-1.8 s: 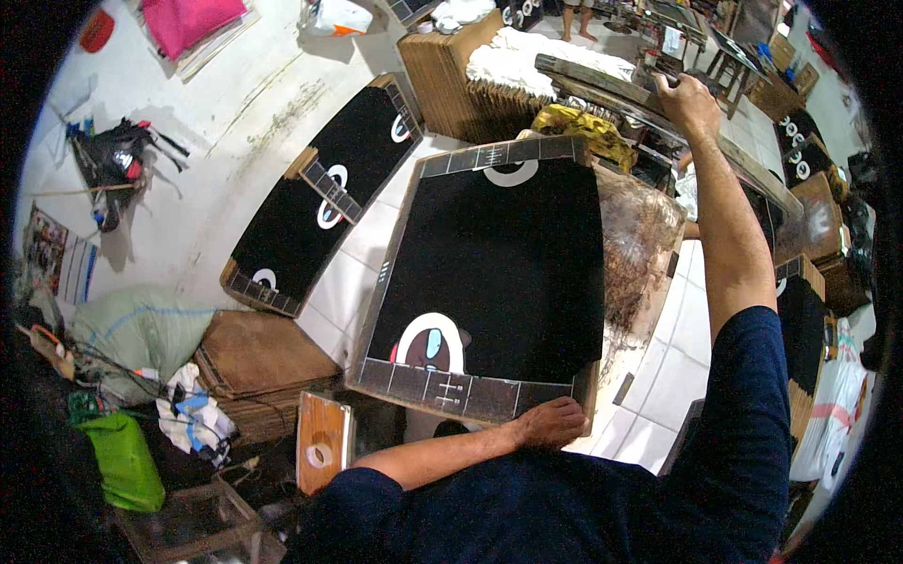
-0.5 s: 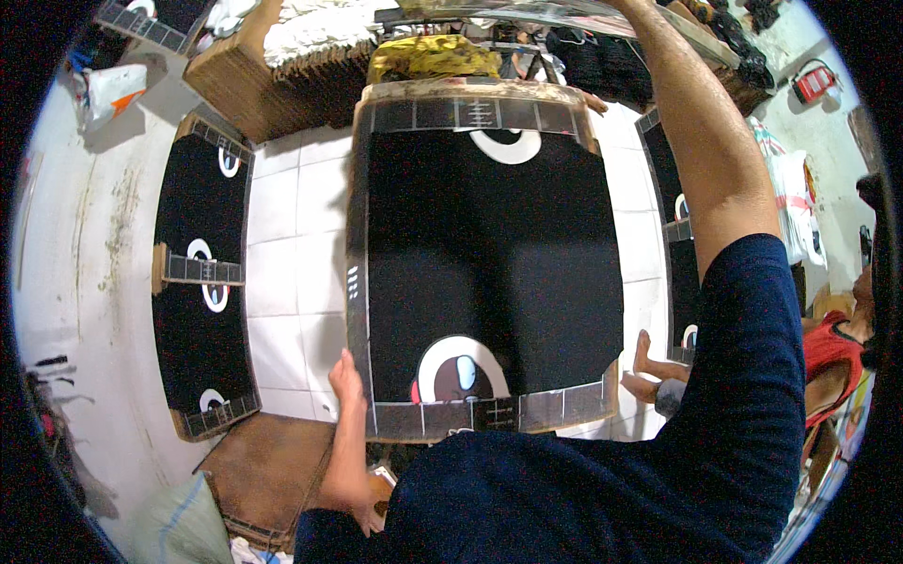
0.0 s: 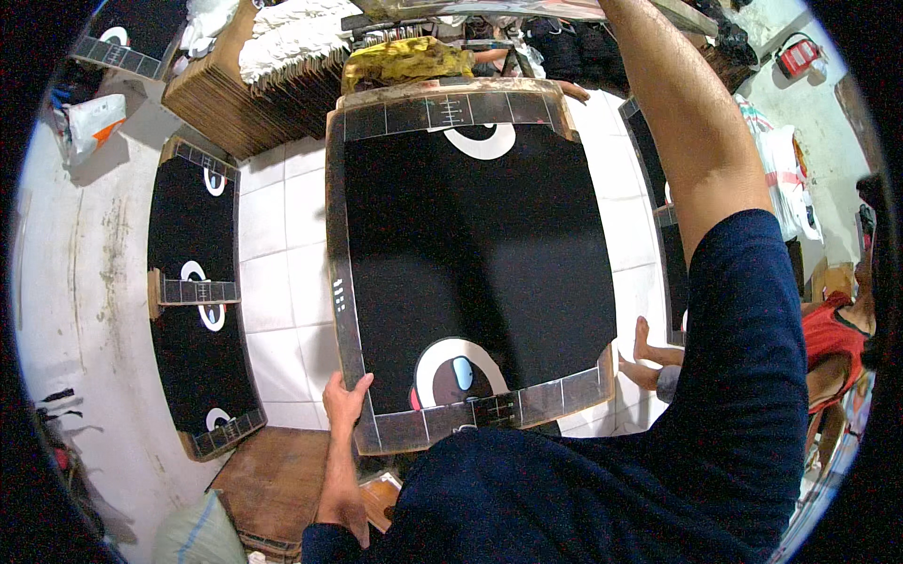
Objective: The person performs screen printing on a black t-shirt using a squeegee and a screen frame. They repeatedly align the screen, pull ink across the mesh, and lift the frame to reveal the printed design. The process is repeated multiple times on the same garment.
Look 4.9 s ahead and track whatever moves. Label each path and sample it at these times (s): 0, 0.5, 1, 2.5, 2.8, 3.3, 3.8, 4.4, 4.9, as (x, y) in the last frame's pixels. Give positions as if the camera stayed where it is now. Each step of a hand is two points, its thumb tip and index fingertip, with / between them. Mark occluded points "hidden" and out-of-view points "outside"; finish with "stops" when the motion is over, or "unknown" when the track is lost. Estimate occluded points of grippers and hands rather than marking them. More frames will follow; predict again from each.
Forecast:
hinged screen printing frame: (522, 11) (508, 10) (494, 10) hidden outside (499, 130) (491, 132) stops
small reddish-brown squeegee: hidden hidden hidden hidden hidden (511, 173) (486, 101) (490, 106) (511, 178)
left hand: (370, 376)/(351, 378) (366, 370)/(333, 363) (371, 371)/(345, 374) (479, 112)/(453, 93) (436, 90)/(417, 78) (395, 217)/(403, 226) (442, 242)/(385, 213) unknown

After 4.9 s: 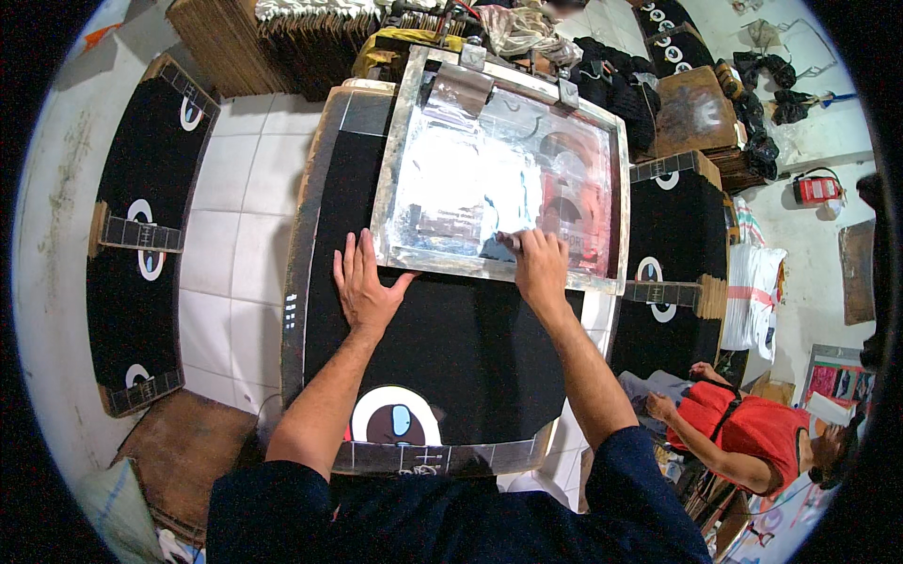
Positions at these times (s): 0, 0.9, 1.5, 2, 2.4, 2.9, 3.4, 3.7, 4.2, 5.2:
small reddish-brown squeegee: (511, 243) (515, 262) (515, 262) (515, 262) (515, 262) (515, 262) (515, 262) (515, 262) (515, 262) (516, 149)
wide gray-brown squeegee: (461, 89) (465, 103) (455, 108) (459, 108) (447, 181) (462, 153) (457, 130) (457, 163) (460, 98) (460, 98)
right hand: (518, 248)/(518, 233) (468, 118)/(477, 90) (474, 124)/(469, 107) (471, 127)/(468, 109) (466, 191)/(463, 179) (473, 167)/(470, 142) (462, 148)/(468, 124) (470, 175)/(467, 156) (495, 122)/(509, 102) (521, 173)/(523, 152)

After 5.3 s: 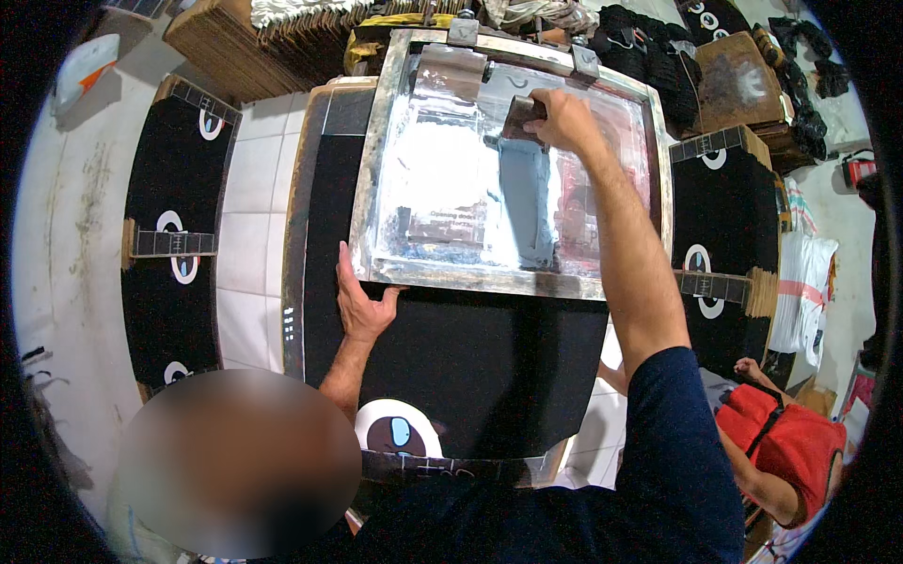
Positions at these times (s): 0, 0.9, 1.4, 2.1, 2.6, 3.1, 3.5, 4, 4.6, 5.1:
hinged screen printing frame: (515, 166) (481, 37) (559, 13) outside outside outside outside outside outside outside
board with black t-shirt: hidden hidden hidden hidden hidden (330, 325) (253, 337) (337, 483) (386, 262) (455, 274)
small reddish-brown squeegee: (526, 117) hidden hidden hidden outside outside outside outside outside outside
left hand: (405, 280)/(341, 244) (355, 179)/(260, 142) (442, 267)/(422, 232) (349, 270)/(329, 246) (323, 399)/(332, 400) (310, 394)/(308, 391) (194, 341)/(192, 343) (456, 534)/(452, 534) (274, 387)/(267, 392) (278, 389)/(291, 410)
right hand: (528, 129)/(532, 108) (679, 37)/(706, 24) unknown

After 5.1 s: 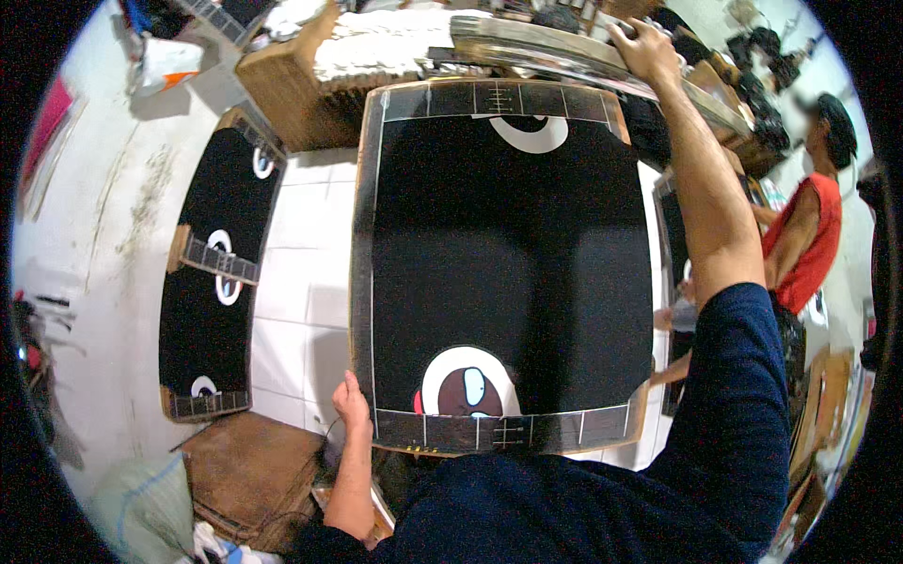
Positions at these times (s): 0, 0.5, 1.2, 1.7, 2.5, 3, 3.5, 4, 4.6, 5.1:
hinged screen printing frame: (578, 63) (578, 63) (578, 59) (574, 50) (568, 35) (562, 36) (568, 42) (569, 127) (540, 179) (540, 179)
board with black t-shirt: (508, 261) (493, 301) (495, 292) (494, 293) (494, 283) (489, 287) (491, 289) (500, 286) stops
small reddish-brown squeegee: (628, 30) hidden hidden hidden hidden hidden hidden (609, 127) (552, 186) (555, 200)
left hand: (345, 372)/(354, 396) (375, 398)/(361, 398) (380, 391)/(350, 386) (379, 393)/(343, 380) (520, 175)/(506, 137) (540, 174)/(517, 145) (479, 125)/(471, 132) (442, 159)/(454, 148) (473, 260)/(436, 223) (474, 264)/(436, 226)
right hand: (607, 27)/(629, 19) (601, 24)/(617, 26) (606, 3)/(621, 6) outside/(627, 2) outside outside outside (590, 125)/(608, 124) (560, 192)/(555, 182) (564, 199)/(556, 196)

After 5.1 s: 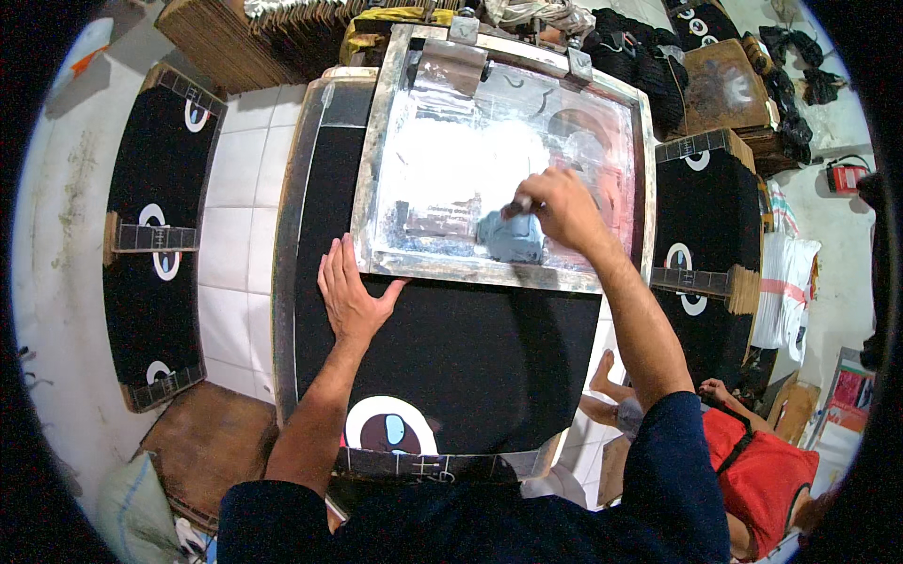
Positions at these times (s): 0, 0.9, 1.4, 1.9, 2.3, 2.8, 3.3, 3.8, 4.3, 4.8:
small reddish-brown squeegee: (519, 207) (521, 173) (519, 175) (519, 266) stops
wide gray-brown squeegee: (451, 72) (451, 72) (451, 72) (451, 72) (445, 64) (430, 79) (428, 165) (443, 96) (465, 105) (444, 158)
right hand: (535, 201)/(524, 197) (537, 172)/(533, 163) (535, 176)/(534, 163) (529, 281)/(533, 253) (459, 81)/(470, 35) (454, 92)/(441, 69) (461, 163)/(445, 151) (465, 102)/(453, 81) (476, 120)/(483, 96) (462, 174)/(468, 161)

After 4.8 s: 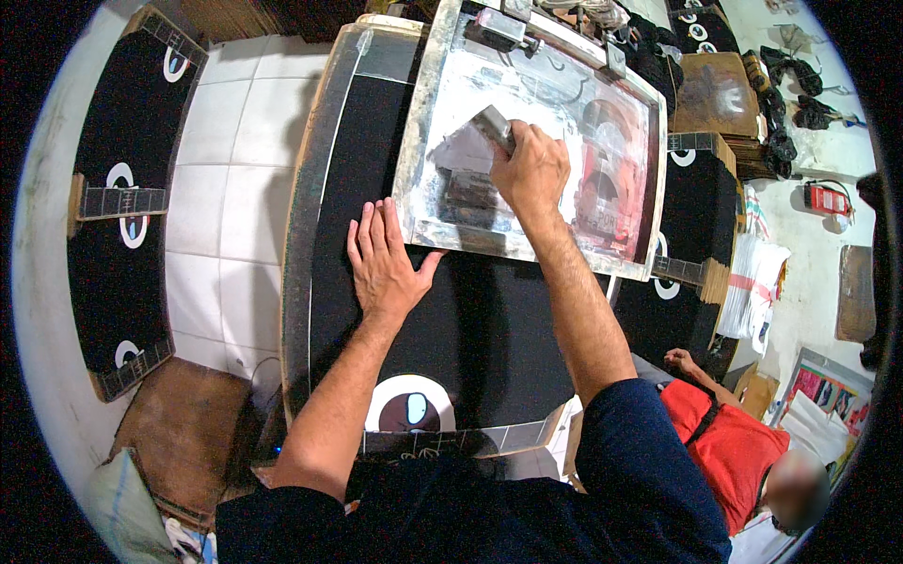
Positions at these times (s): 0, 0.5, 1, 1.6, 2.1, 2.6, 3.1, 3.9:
small reddish-brown squeegee: (559, 243) (559, 243) (559, 243) (559, 243) (559, 243) (559, 243) (559, 243) (602, 164)
wide gray-brown squeegee: (494, 130) (500, 58) (504, 55) (485, 146) (488, 127) (480, 145) (489, 28) (509, 38)
right hand: (504, 147)/(513, 136) (518, 73)/(513, 52) (519, 76)/(516, 59) (508, 155)/(500, 139) (499, 143)/(502, 112) (501, 162)/(497, 137) (496, 43)/(498, 20) (592, 174)/(604, 166)

